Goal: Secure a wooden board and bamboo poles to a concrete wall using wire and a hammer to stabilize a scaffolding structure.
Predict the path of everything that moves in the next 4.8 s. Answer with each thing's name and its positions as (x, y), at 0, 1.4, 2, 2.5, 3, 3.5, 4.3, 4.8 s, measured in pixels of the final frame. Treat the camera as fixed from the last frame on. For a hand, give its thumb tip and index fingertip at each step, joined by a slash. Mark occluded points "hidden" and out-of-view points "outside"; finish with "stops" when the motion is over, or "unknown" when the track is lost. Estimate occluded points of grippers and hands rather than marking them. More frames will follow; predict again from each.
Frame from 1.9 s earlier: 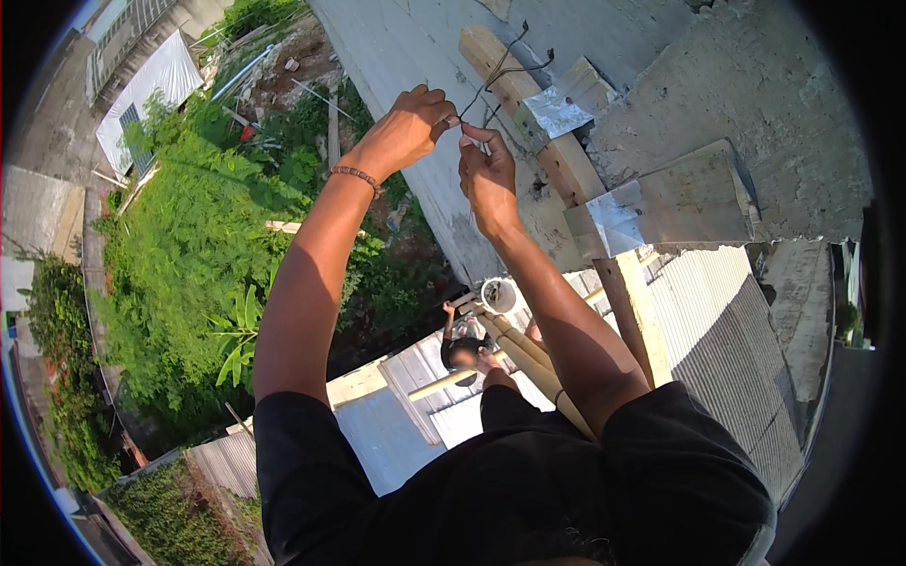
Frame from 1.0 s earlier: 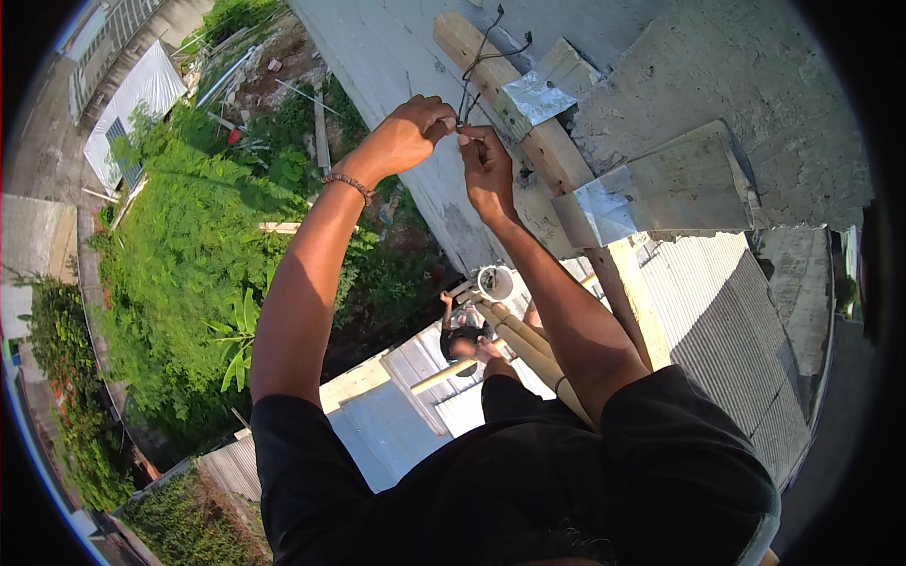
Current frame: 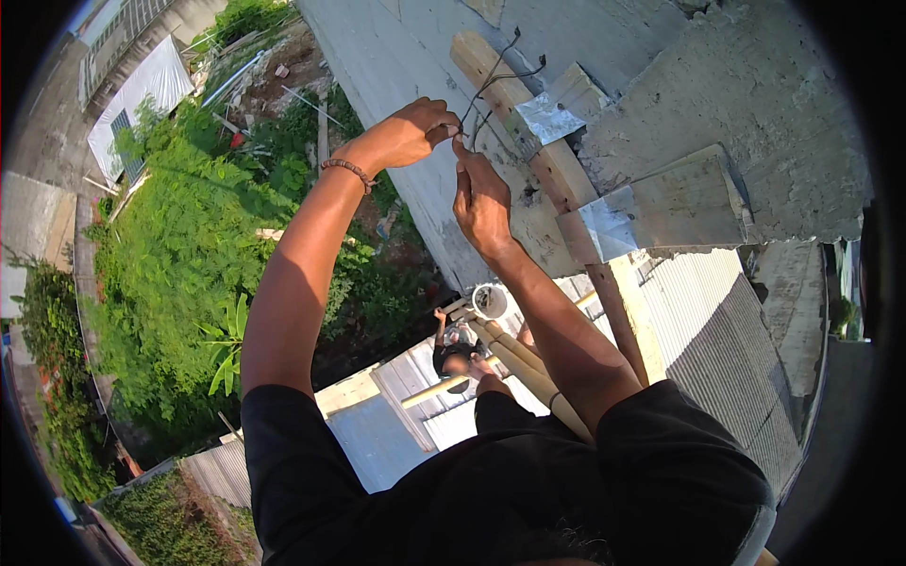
black tie wire: (484, 82) (498, 62) (497, 52) (485, 54) (491, 51) stops
small metal nail: (460, 134) (466, 89) hidden hidden hidden (493, 83) hidden hidden
left hand: (448, 128)/(450, 130) (459, 84)/(464, 66) (481, 84)/(488, 80) (478, 71)/(494, 71) (480, 70)/(496, 70) (484, 85)/(495, 84) (481, 81)/(494, 88) (466, 82)/(483, 96)
right hand: (464, 165)/(459, 137) (472, 97)/(456, 95) (470, 87)/(456, 89) (461, 86)/(457, 92) (466, 86)/(455, 92) (473, 98)/(468, 98) (199, 242)/(185, 119) (709, 325)/(709, 215)

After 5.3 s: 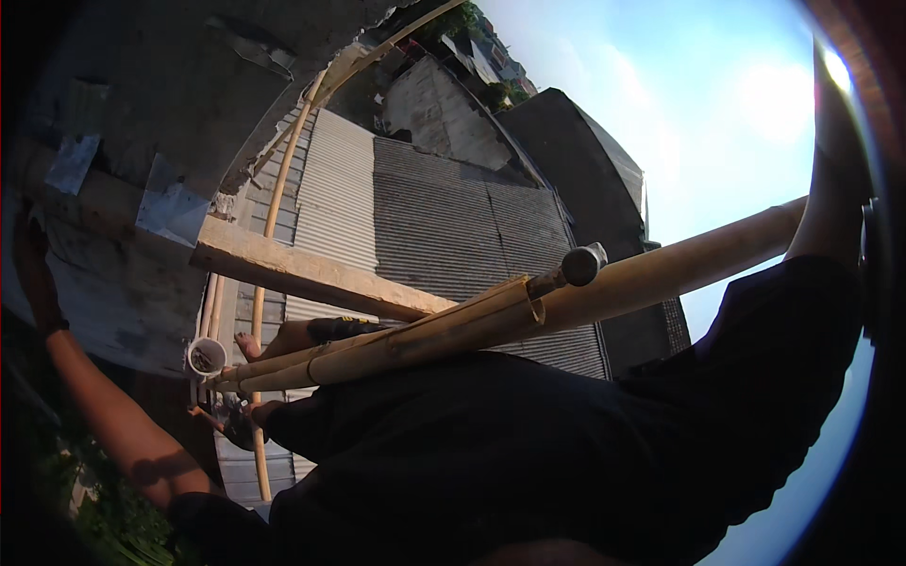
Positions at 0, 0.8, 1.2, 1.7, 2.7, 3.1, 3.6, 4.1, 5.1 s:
claw hammer: (569, 270) (578, 275) (582, 277) (701, 288) (360, 295) (291, 330) (284, 408) (250, 404) (254, 358)

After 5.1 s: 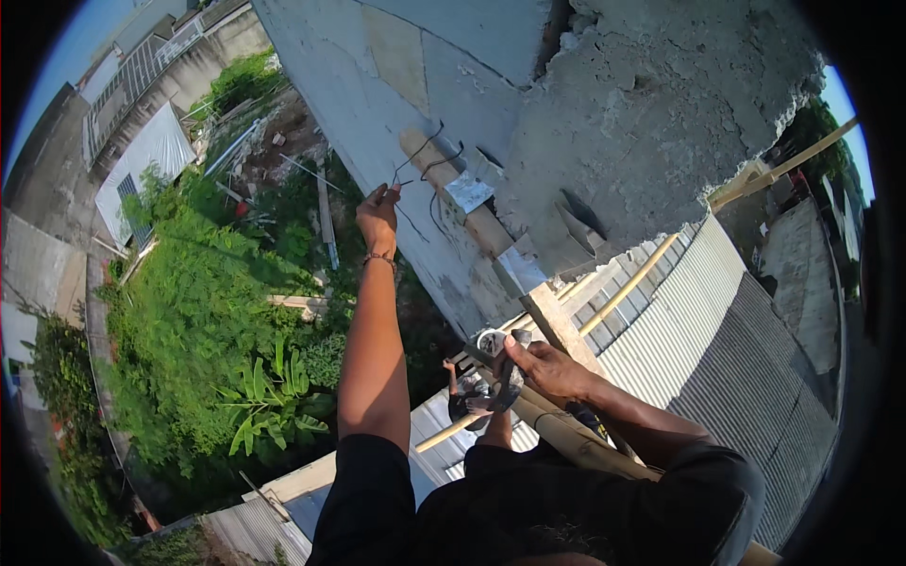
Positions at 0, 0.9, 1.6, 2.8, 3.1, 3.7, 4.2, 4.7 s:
black tie wire: (413, 156) (394, 156) (413, 152) (439, 144) stops
small metal nail: (403, 184) hidden (402, 185) (431, 173) (439, 168) stops
claw hammer: (510, 371) (480, 374) (488, 384) (528, 411) (561, 420) (529, 391) (504, 359) (498, 382)
left hand: (392, 183)/(394, 190) (384, 189)/(385, 197) (387, 188)/(394, 190) (422, 173)/(424, 175) (430, 168)/(434, 168) (435, 164)/(437, 163) stops
right hand: (506, 340)/(498, 381) (471, 359)/(463, 386) (481, 362)/(486, 392) (529, 415)/(537, 423) (566, 415)/(569, 429) (537, 339)/(543, 389) (505, 275)/(485, 331) (493, 324)/(477, 370)

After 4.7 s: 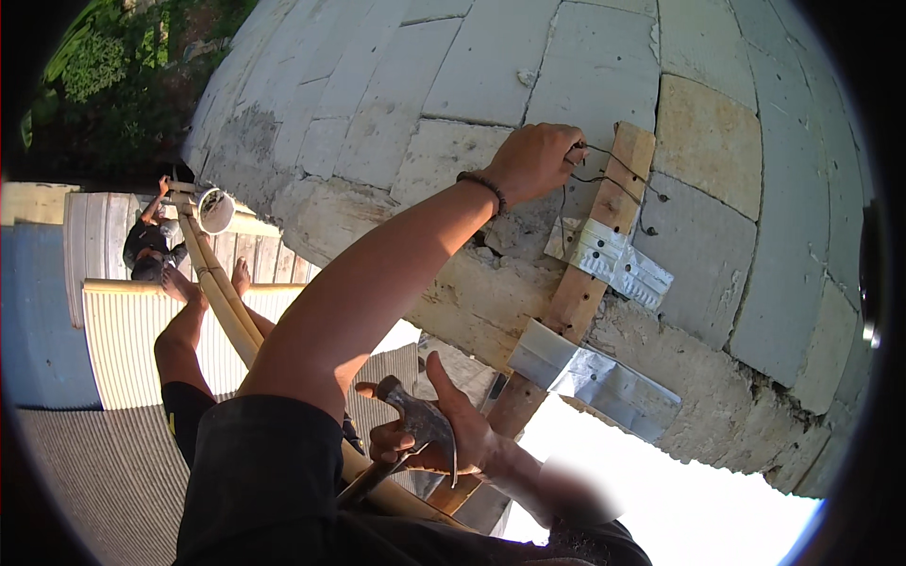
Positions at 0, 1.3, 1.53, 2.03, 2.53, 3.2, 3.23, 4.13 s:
claw hammer: (411, 436) (558, 431) (691, 266) (615, 120) (608, 133) (636, 112) (649, 102) (623, 126)
left hand: (584, 155)/(574, 149) (586, 155)/(575, 150) (587, 153)/(574, 149) (588, 155)/(568, 157) (587, 157)/(570, 158) (589, 160)/(572, 160) (590, 161)/(571, 162) (565, 157)/(552, 167)
right hand: (440, 352)/(360, 385) (537, 482)/(519, 439) (693, 320)/(691, 285) (651, 162)/(645, 131) (648, 164)/(646, 134) (658, 166)/(657, 133) (662, 165)/(662, 131) (655, 168)/(658, 139)

